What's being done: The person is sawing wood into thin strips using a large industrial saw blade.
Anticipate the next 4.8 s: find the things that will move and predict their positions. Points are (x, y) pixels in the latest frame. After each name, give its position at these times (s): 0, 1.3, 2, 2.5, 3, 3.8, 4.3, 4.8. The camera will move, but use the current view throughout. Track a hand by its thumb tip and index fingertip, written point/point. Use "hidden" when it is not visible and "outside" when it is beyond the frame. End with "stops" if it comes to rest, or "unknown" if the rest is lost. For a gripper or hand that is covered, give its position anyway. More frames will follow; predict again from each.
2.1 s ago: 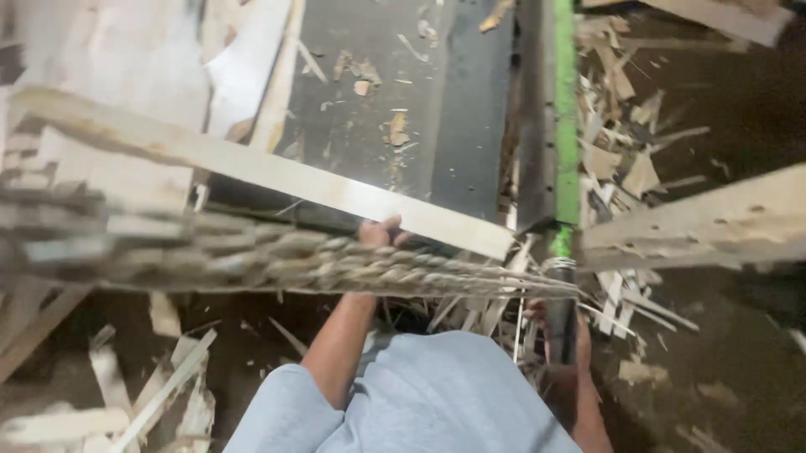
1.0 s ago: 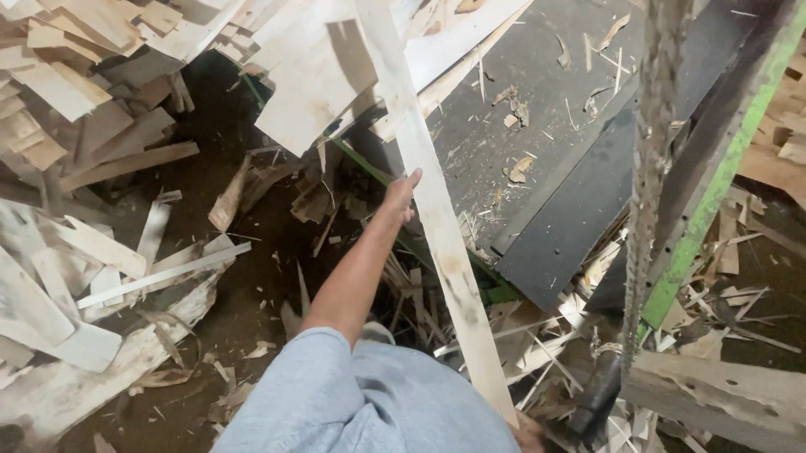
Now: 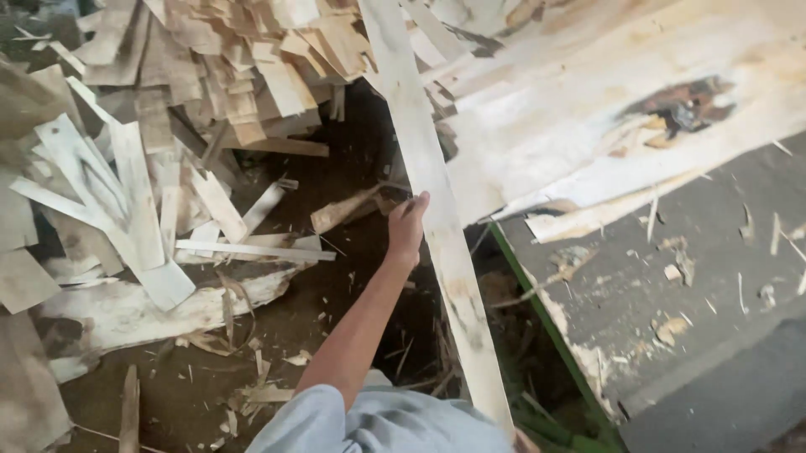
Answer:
long veneer strip with dark stain: (432, 201) outside stops
wide veneer sheet with dark knot: (611, 101) (611, 101) (612, 122) (606, 84) (604, 99) (632, 138) (643, 257) (635, 264)
left hand: (422, 196)/(424, 198) (452, 199)/(447, 200) (442, 215)/(436, 216) (460, 182)/(457, 175) (497, 158)/(492, 176) (517, 201)/(527, 203) (514, 302)/(525, 298) (518, 283)/(518, 286)
right hand: (502, 447)/(497, 430) (502, 247)/(500, 249) (467, 269)/(472, 267) (500, 247)/(501, 245) (513, 280)/(511, 279) (482, 330)/(491, 333) (518, 427)/(530, 432) (498, 409)/(522, 418)

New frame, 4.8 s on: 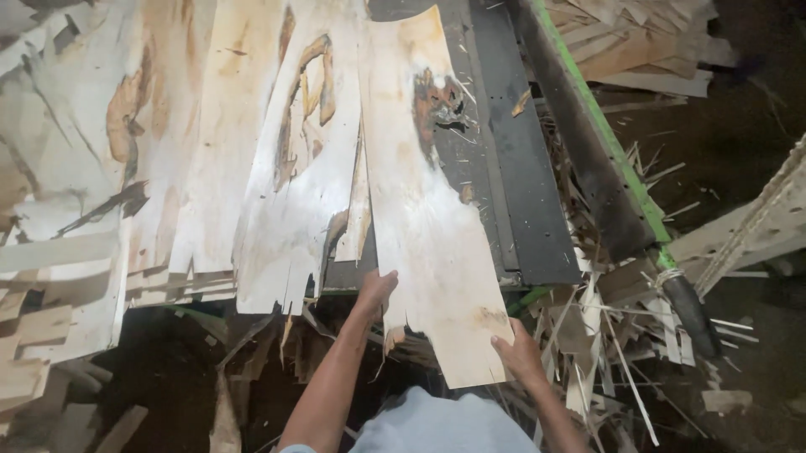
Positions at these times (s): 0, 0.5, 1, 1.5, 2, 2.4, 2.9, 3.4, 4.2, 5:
wide veneer sheet with dark knot: (413, 189) (452, 177) (507, 175) (518, 179) (525, 179) (535, 173) (513, 171) (534, 165) (552, 176) (568, 186)
green cutter blade lever with black handle: (604, 145) (604, 145) (604, 145) (604, 145) (620, 154) (625, 154) (618, 151) (627, 155) (635, 155) (643, 149)
left hand: (396, 273)/(400, 273) (442, 245)/(440, 233) (484, 254)/(466, 242) (497, 256)/(486, 248) (510, 255)/(503, 242) (522, 245)/(517, 230) (518, 224)/(504, 207) (532, 232)/(523, 213) (541, 267)/(533, 249) (559, 304)/(550, 289)
right hand: (496, 339)/(508, 320) (508, 338)/(508, 326) (585, 334)/(587, 319) (597, 341)/(602, 328) (710, 299)/(661, 302) (681, 317)/(668, 303) (674, 320)/(665, 304) (680, 317)/(673, 304) (705, 316)/(690, 294) (711, 306)/(697, 286)

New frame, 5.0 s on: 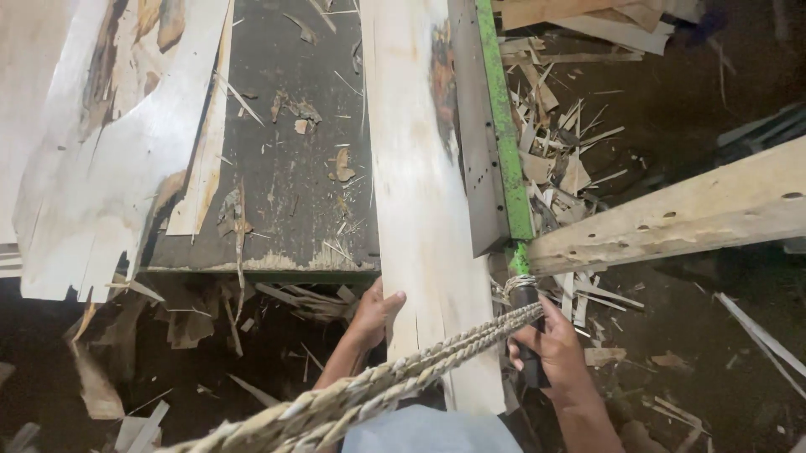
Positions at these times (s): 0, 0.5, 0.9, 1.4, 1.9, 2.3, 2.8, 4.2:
wide veneer sheet with dark knot: (418, 170) (428, 161) (432, 164) (431, 166) (433, 162) (440, 164) (436, 167) (437, 176)
green cutter blade lever with black handle: (500, 132) (487, 137) (471, 132) (455, 125) (462, 123) (481, 118) (495, 108) (507, 130)
left hand: (404, 295)/(404, 274) (410, 272)/(410, 258) (418, 250)/(418, 235) (419, 243)/(418, 228) (426, 239)/(422, 225) (427, 235)/(425, 221) (429, 239)/(428, 231) (433, 234)/(429, 227)
right hand: (514, 326)/(513, 299) (507, 331)/(508, 301) (500, 333)/(501, 302) (488, 332)/(492, 303) (488, 330)/(493, 302) (492, 328)/(495, 302) (486, 326)/(492, 300) (485, 331)/(495, 303)

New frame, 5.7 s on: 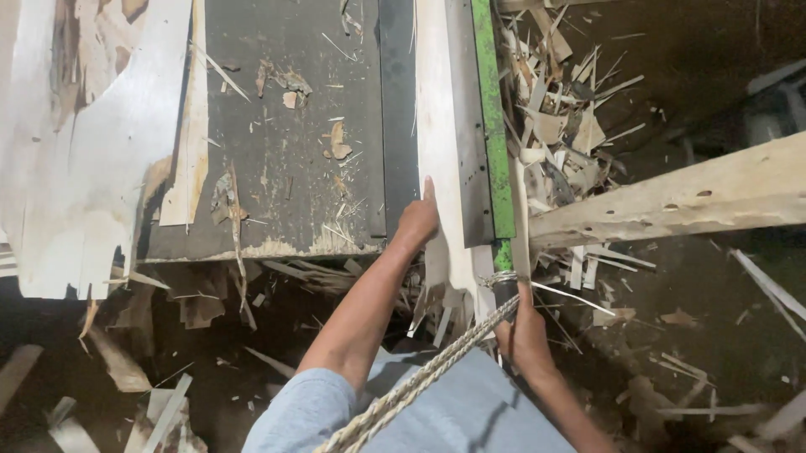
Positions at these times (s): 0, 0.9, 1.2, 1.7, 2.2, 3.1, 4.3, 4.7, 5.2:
wide veneer sheet with dark knot: (445, 145) (442, 143) (443, 157) (477, 262) (465, 247) (571, 169) (508, 99) (182, 103) (182, 103)
narrow pale veneer strip with split end: hidden hidden hidden (411, 172) (402, 125) (391, 125) (391, 125) (391, 125) (388, 156)
green cutter blade lever with black handle: (490, 132) (475, 180) (490, 192) (558, 180) (558, 180) (498, 129) hidden (509, 144) (509, 144)
left hand: (426, 210)/(424, 174) (431, 214)/(423, 172) (432, 217)/(422, 169) (401, 237)/(381, 188) (387, 243)/(371, 222) (493, 235)/(490, 210) (448, 52)/(446, 21) (146, 152)/(99, 124) (391, 182)/(391, 183)
right hand: (498, 313)/(511, 281) (493, 314)/(502, 291) (498, 311)/(509, 286) (510, 310)/(502, 301) (450, 300)/(462, 278) (576, 320)/(580, 317) (536, 339)/(568, 285) (462, 291)/(470, 279) (396, 317)/(396, 299)

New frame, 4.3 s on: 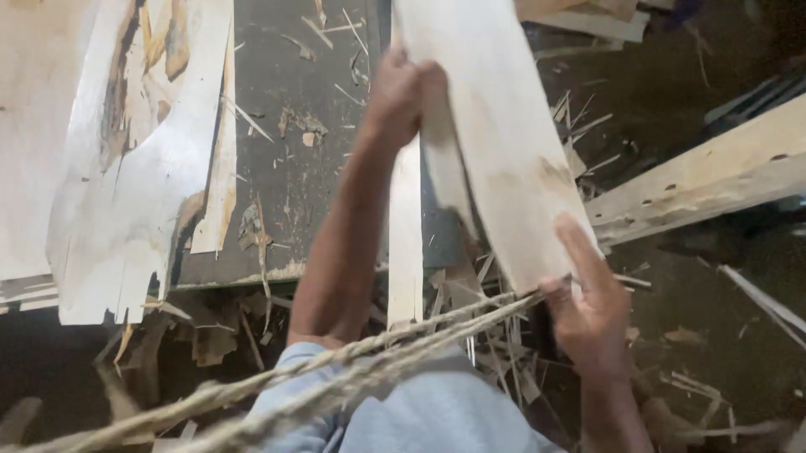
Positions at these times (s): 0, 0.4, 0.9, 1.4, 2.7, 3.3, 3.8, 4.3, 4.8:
wide veneer sheet with dark knot: (485, 101) (202, 144) stops
narrow pale veneer strip with split end: (405, 189) (405, 189) (392, 158) (342, 124) (253, 181) (332, 146) (268, 181) (277, 177) (246, 154)
green cutter blade lever with black handle: hidden (491, 144) (491, 144) (491, 144) (468, 144) (485, 127) (459, 115) (460, 107) (464, 116)
left hand: (434, 65)/(430, 45) (180, 173)/(142, 150) (392, 192)/(391, 196) (360, 158)/(356, 152) (317, 187)/(317, 199) (288, 234)/(276, 221) (303, 212)/(314, 214) (290, 190)/(296, 196) (260, 188)/(258, 190)
right hand: (534, 271)/(554, 225) (466, 286)/(471, 279) (406, 319)/(404, 303) (464, 260)/(466, 256) (483, 301)/(496, 268) (495, 292)/(508, 262) (488, 291)/(506, 262) (495, 296)/(517, 264) (492, 296)/(510, 261)

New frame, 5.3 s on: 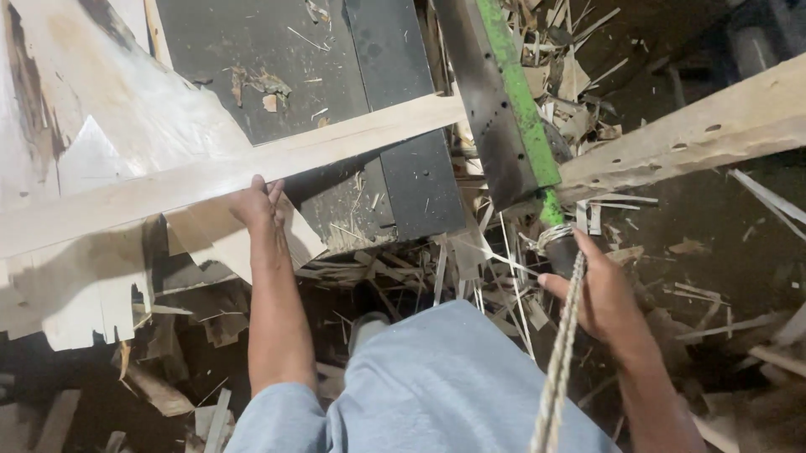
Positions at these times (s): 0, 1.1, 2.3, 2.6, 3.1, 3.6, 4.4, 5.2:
narrow pale veneer strip with split end: (233, 172) (271, 200) (379, 198) (390, 195) (373, 204) (351, 207) (370, 210) (409, 144)
green cutter blade lever with black handle: (511, 101) (577, 276) (577, 276) (577, 276) (577, 276) (577, 276) (577, 276) (530, 142)
thin wood splinter: hidden hidden (486, 188) (472, 180) (464, 193) hidden hidden hidden
left hand: (258, 178)/(252, 178) (316, 235)/(316, 238) (399, 220)/(391, 204) (437, 262)/(428, 248) (410, 258)/(404, 246) (386, 281)/(380, 267) (398, 282)/(394, 272) (434, 281)/(412, 236)
right hand: (538, 283)/(568, 231) (461, 329)/(452, 310) (479, 269)/(482, 279) (471, 247)/(466, 249) (464, 247)/(459, 251) (503, 260)/(501, 265) (412, 273)/(410, 276) (533, 292)/(547, 240)

